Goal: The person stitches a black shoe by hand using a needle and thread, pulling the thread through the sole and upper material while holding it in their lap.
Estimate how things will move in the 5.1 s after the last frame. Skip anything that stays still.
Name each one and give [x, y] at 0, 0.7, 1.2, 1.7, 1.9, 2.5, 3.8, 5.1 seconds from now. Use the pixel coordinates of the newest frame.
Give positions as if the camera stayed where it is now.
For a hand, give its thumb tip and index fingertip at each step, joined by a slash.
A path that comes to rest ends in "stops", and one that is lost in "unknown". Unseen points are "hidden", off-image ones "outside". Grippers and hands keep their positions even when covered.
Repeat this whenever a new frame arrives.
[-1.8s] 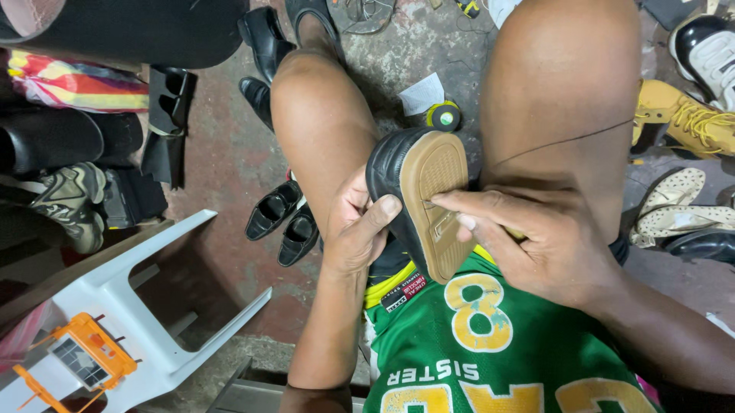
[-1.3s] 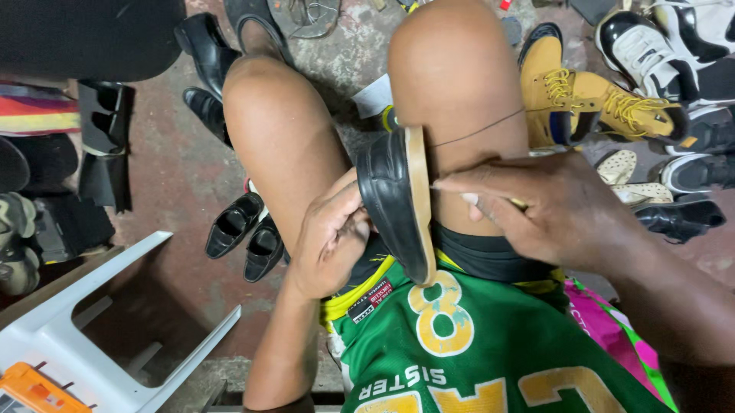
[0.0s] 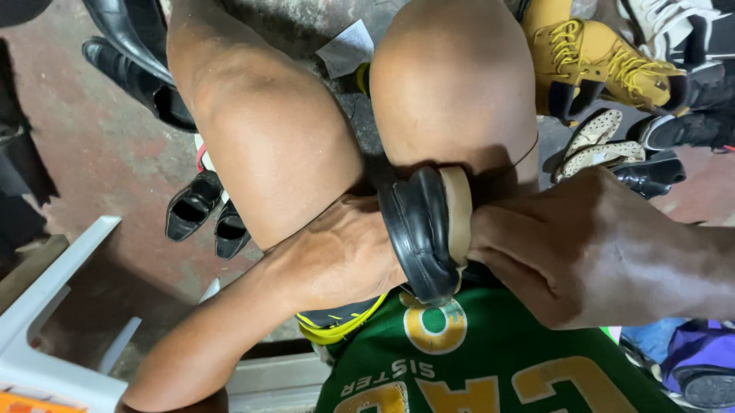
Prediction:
black shoe with tan sole: [425, 233] [433, 230] [430, 219] [415, 231] [413, 229] [403, 225] [402, 240] [398, 249]
stitching awl needle: hidden [546, 210] [549, 193] [480, 240] [478, 240] hidden [540, 179] [532, 250]
black thread: [523, 158] [309, 266] [290, 311] [312, 271] [309, 270] [496, 172] [473, 202] [416, 278]
left hand: [420, 272]/[440, 248] [194, 277]/[188, 272] [357, 306]/[355, 300] [395, 243]/[406, 229] [404, 245]/[408, 234] [401, 234]/[400, 230] [408, 267]/[370, 244] [344, 249]/[337, 202]
right hand: [492, 263]/[482, 238] [502, 226]/[499, 222] [507, 215]/[497, 210] [494, 247]/[480, 233] [494, 247]/[477, 234] [468, 260]/[482, 229] [537, 203]/[576, 197] [476, 270]/[469, 252]

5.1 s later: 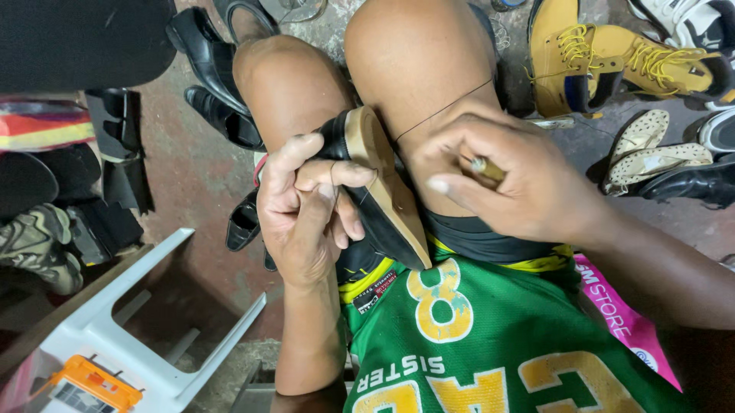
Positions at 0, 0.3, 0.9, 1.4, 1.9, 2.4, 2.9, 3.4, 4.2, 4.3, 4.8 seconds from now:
black shoe with tan sole: [379, 195] [379, 194] [381, 184] [383, 183] [378, 193] [392, 187] [386, 187] [379, 189] [389, 178] [388, 185] [375, 181]
stitching awl needle: [485, 169] [447, 183] [407, 174] [444, 169] [485, 163] [461, 157] [451, 156] [439, 163] [447, 159] [453, 173] [414, 156]
black thread: [367, 184] [370, 190] [398, 196] [439, 125] [433, 165] [342, 188] [332, 197] [336, 202] [431, 136] [294, 122] [296, 127]
left hand: [322, 181]/[312, 136] [329, 181]/[320, 139] [424, 215]/[377, 136] [431, 206]/[362, 122] [323, 209]/[300, 181] [318, 211]/[313, 194] [265, 216]/[291, 219] [311, 206]/[278, 240] [348, 190]/[326, 169] [362, 190]/[344, 177] [367, 186]/[346, 208]
right hand: [435, 193]/[429, 177] [412, 199]/[418, 190] [411, 175]/[411, 163] [538, 119]/[534, 90] [490, 164]/[458, 119] [411, 196]/[414, 123] [406, 184]/[415, 102] [389, 189]/[389, 100] [401, 187]/[407, 92] [413, 198]/[423, 82] [385, 222]/[388, 103]

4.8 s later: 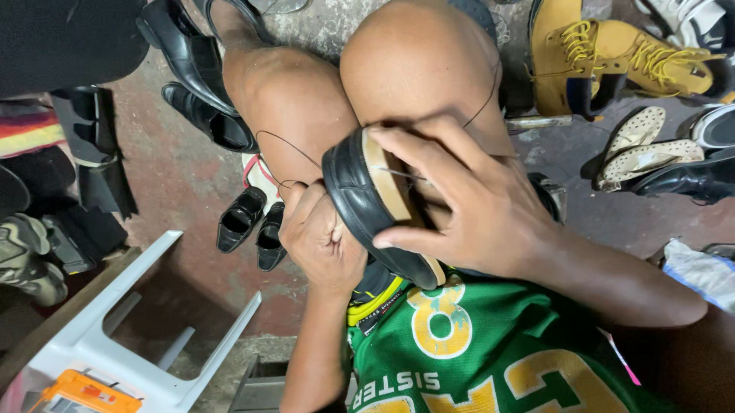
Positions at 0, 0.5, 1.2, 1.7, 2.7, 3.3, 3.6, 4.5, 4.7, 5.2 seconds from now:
black shoe with tan sole: [373, 201] [382, 199] [388, 205] [406, 212] [355, 182] [370, 169] [368, 166] [380, 227] [381, 227] [360, 231]
stitching awl needle: [416, 180] [433, 178] [511, 132] [491, 125] [568, 131] [474, 193] [478, 187] [560, 211] [489, 224] [406, 253]
black thread: [289, 146] [293, 154] [473, 157] [304, 166] [299, 169] [321, 149] [317, 152] [514, 203] stops
left hand: [365, 203]/[343, 226] [316, 209]/[316, 250] [371, 198]/[336, 227] [369, 232]/[361, 223] [281, 170]/[311, 130] [299, 149]/[323, 116] [295, 150]/[319, 119] [298, 211]/[324, 159] [309, 212]/[333, 160] [323, 227]/[329, 172]
right hand: [385, 246]/[389, 124] [393, 230]/[383, 135] [502, 140]/[488, 158] [466, 130]/[472, 153] [544, 134]/[538, 148] [439, 223]/[438, 197] [438, 221]/[438, 183] [557, 183]/[536, 200] [502, 214]/[473, 192] [410, 254]/[370, 234]

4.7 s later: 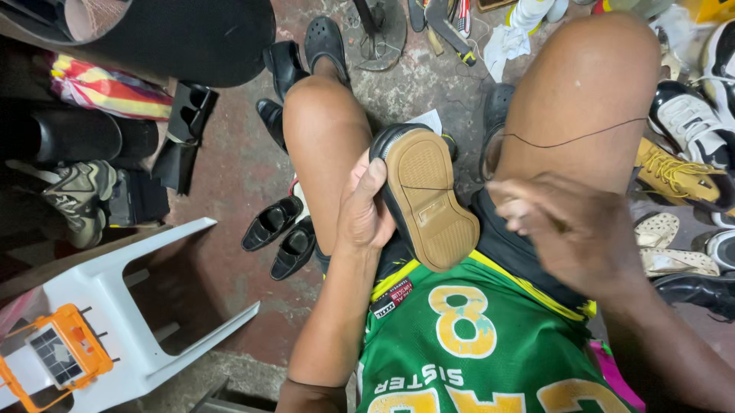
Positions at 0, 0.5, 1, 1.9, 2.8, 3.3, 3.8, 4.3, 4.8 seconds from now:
black shoe with tan sole: [425, 197] [413, 185] [439, 172] [450, 193] [450, 190] [463, 185] [477, 179] [466, 177] [456, 179]
stitching awl needle: [517, 209] [451, 199] [529, 202] hidden hidden [552, 197] [567, 184] [555, 188] hidden
black thread: [568, 140] [568, 140] [568, 140] [568, 140] [504, 87] [388, 98] [337, 148] [449, 116] [528, 72]
left hand: [375, 164]/[400, 139] [388, 170]/[399, 139] [411, 189]/[440, 163] [431, 214]/[441, 195] [443, 212]/[448, 194] [307, 187]/[317, 197] [443, 204]/[437, 193] [414, 175]/[429, 183] [439, 199]/[444, 194]
right hand: [530, 200]/[508, 181] [452, 205]/[428, 175] [504, 196]/[477, 171] [522, 212]/[501, 193] [491, 191]/[500, 192] [520, 202]/[522, 197] [525, 195]/[527, 184] [520, 193]/[514, 185] [505, 197]/[500, 193]

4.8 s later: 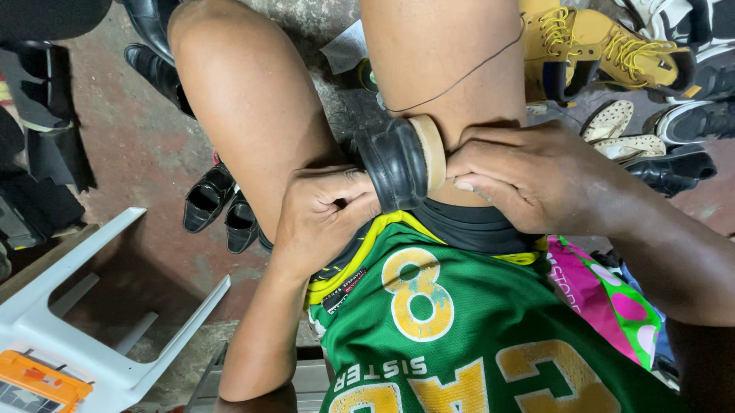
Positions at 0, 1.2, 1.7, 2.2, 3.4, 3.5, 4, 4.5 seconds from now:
black shoe with tan sole: [401, 163] [391, 154] [394, 142] [390, 164] [374, 138] [376, 142] [347, 168] [347, 168]
stitching awl needle: hidden hidden hidden [497, 132] hidden hidden [442, 180] [472, 183]
black thread: [459, 80] [429, 60] [420, 60] [439, 159] [431, 76] [437, 78] [382, 189] [338, 185]
left hand: [385, 193]/[390, 186] [374, 184]/[377, 173] [378, 174]/[379, 157] [388, 209]/[392, 167] [434, 193]/[426, 176] [422, 190]/[415, 178] [330, 185]/[312, 141] [268, 176]/[237, 129]
right hand: [462, 183]/[456, 175] [436, 185]/[460, 156] [435, 169]/[482, 138] [464, 153]/[519, 129] [449, 221]/[456, 184] [445, 244]/[437, 196] [401, 185]/[400, 156] [416, 205]/[415, 199]

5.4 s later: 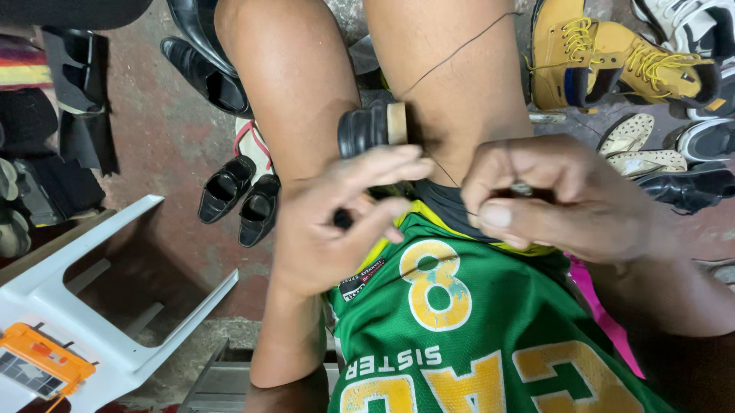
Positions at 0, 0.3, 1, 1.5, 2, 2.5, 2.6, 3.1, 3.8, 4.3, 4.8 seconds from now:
black shoe with tan sole: [373, 132] [373, 129] [409, 153] [396, 149] [427, 146] [462, 154] [468, 149] [423, 144] [408, 144] [411, 148] [386, 155]
stitching awl needle: [523, 189] [435, 182] [522, 161] [524, 170] [506, 164] [581, 156] [573, 154] [495, 153] [483, 160] [483, 163] [507, 185]
black thread: [442, 170] [429, 209] [470, 120] [458, 132] [462, 155] [466, 177] [455, 180] [366, 162] [339, 180] [331, 181] [453, 152]
left hand: [399, 209]/[399, 150] [464, 233]/[426, 117] [480, 236]/[415, 103] [357, 169]/[358, 148] [359, 169]/[360, 181] [448, 191]/[436, 184] [415, 199]/[415, 199] [375, 185]/[340, 204] [276, 190]/[247, 221] [245, 167]/[240, 171] [368, 179]/[346, 185]
right hand: [491, 214]/[486, 223] [420, 199]/[430, 179] [561, 170]/[559, 138] [470, 198]/[477, 113] [448, 193]/[462, 114] [521, 177]/[551, 93] [515, 179]/[544, 95] [432, 186]/[438, 104] [424, 188]/[432, 107] [424, 194]/[429, 112] [467, 229]/[483, 105]

